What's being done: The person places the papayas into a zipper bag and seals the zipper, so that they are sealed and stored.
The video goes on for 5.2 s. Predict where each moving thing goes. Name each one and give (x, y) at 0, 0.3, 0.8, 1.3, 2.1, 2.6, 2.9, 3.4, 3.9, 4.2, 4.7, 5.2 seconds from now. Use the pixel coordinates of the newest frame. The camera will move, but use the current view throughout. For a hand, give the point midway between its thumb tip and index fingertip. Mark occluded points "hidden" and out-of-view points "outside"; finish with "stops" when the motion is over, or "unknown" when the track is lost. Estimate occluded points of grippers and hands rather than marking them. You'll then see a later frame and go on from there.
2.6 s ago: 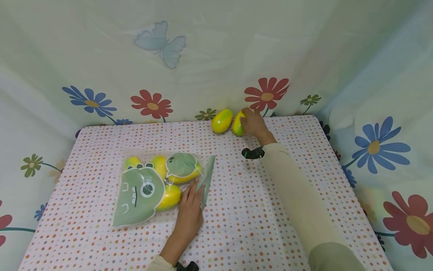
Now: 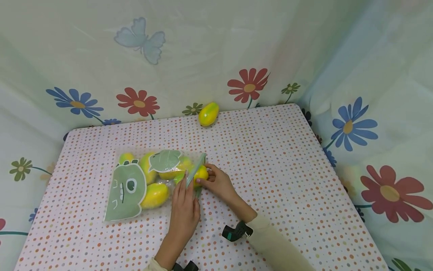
yellow-green papaya: (193, 176) (181, 180) (168, 180) stops
yellow-green papaya: (209, 114) (209, 114) (209, 114) (209, 114) (207, 113) (210, 113) (214, 114) (219, 120) (231, 143) (226, 163) (213, 179) (203, 180)
left hand: (204, 188) (205, 188) (209, 190) (209, 192) (206, 188) (205, 188) (205, 189) (205, 188) (207, 191) stops
right hand: (210, 172) (205, 179) (201, 187) (213, 172) (214, 121) (217, 117) (221, 116) (224, 121) (247, 137) (246, 158) (232, 175) (221, 175)

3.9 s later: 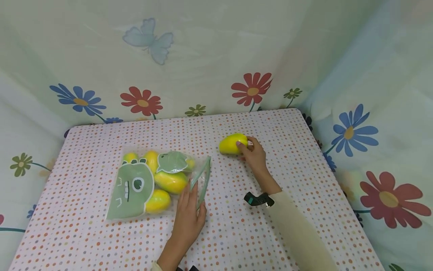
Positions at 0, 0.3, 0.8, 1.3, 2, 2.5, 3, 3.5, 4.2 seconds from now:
yellow-green papaya: (233, 145) (228, 165) (215, 180) (205, 181) (186, 179) (174, 179) (169, 182) (188, 190) (188, 190)
clear zipper bag with green cartoon print: (157, 181) (157, 183) (159, 184) (158, 185) (155, 186) (158, 182) (160, 185) (164, 187) (166, 191)
left hand: (210, 192) (211, 194) (214, 194) (211, 195) (213, 196) (218, 199) (221, 201) (227, 209) (217, 223)
right hand: (250, 139) (248, 160) (234, 176) (223, 177) (208, 176) (198, 176) (199, 177) (216, 189) (226, 205)

